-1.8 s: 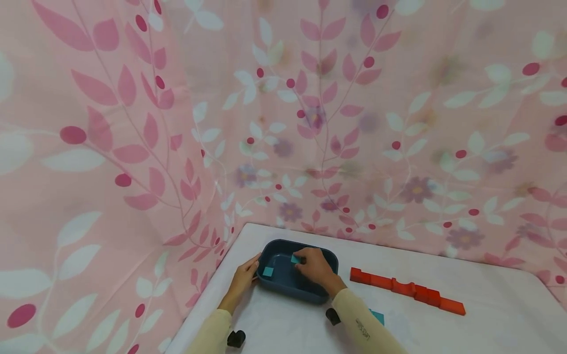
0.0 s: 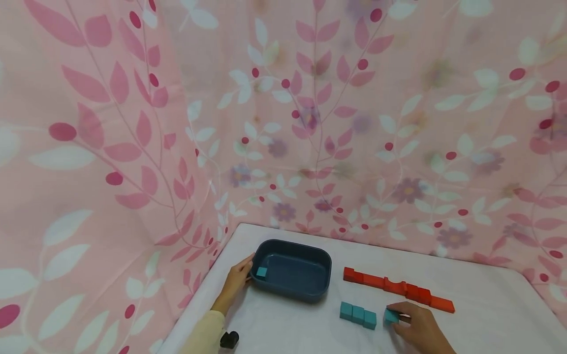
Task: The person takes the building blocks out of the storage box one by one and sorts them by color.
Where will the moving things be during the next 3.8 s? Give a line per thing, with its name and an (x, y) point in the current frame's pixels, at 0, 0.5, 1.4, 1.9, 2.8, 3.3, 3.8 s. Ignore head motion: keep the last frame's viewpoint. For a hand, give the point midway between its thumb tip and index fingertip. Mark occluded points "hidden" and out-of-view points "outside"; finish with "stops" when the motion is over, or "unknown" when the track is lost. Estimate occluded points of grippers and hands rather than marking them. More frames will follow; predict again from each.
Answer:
right hand: (386, 321) (380, 327) (371, 326) (367, 322) (346, 313) (335, 298) (286, 267)

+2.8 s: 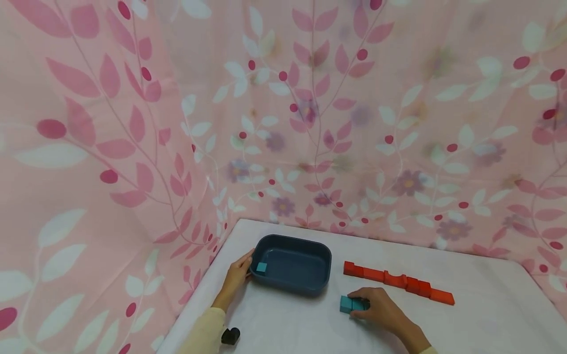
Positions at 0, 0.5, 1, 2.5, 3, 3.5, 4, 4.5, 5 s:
teal cube block: (261, 267) (261, 267) (261, 267) (262, 268) (267, 265) (290, 257) (318, 254) (354, 268) (389, 296)
right hand: (347, 308) (335, 293) (285, 263) (260, 268) (266, 266) (289, 260) (317, 257) (354, 270) (388, 299)

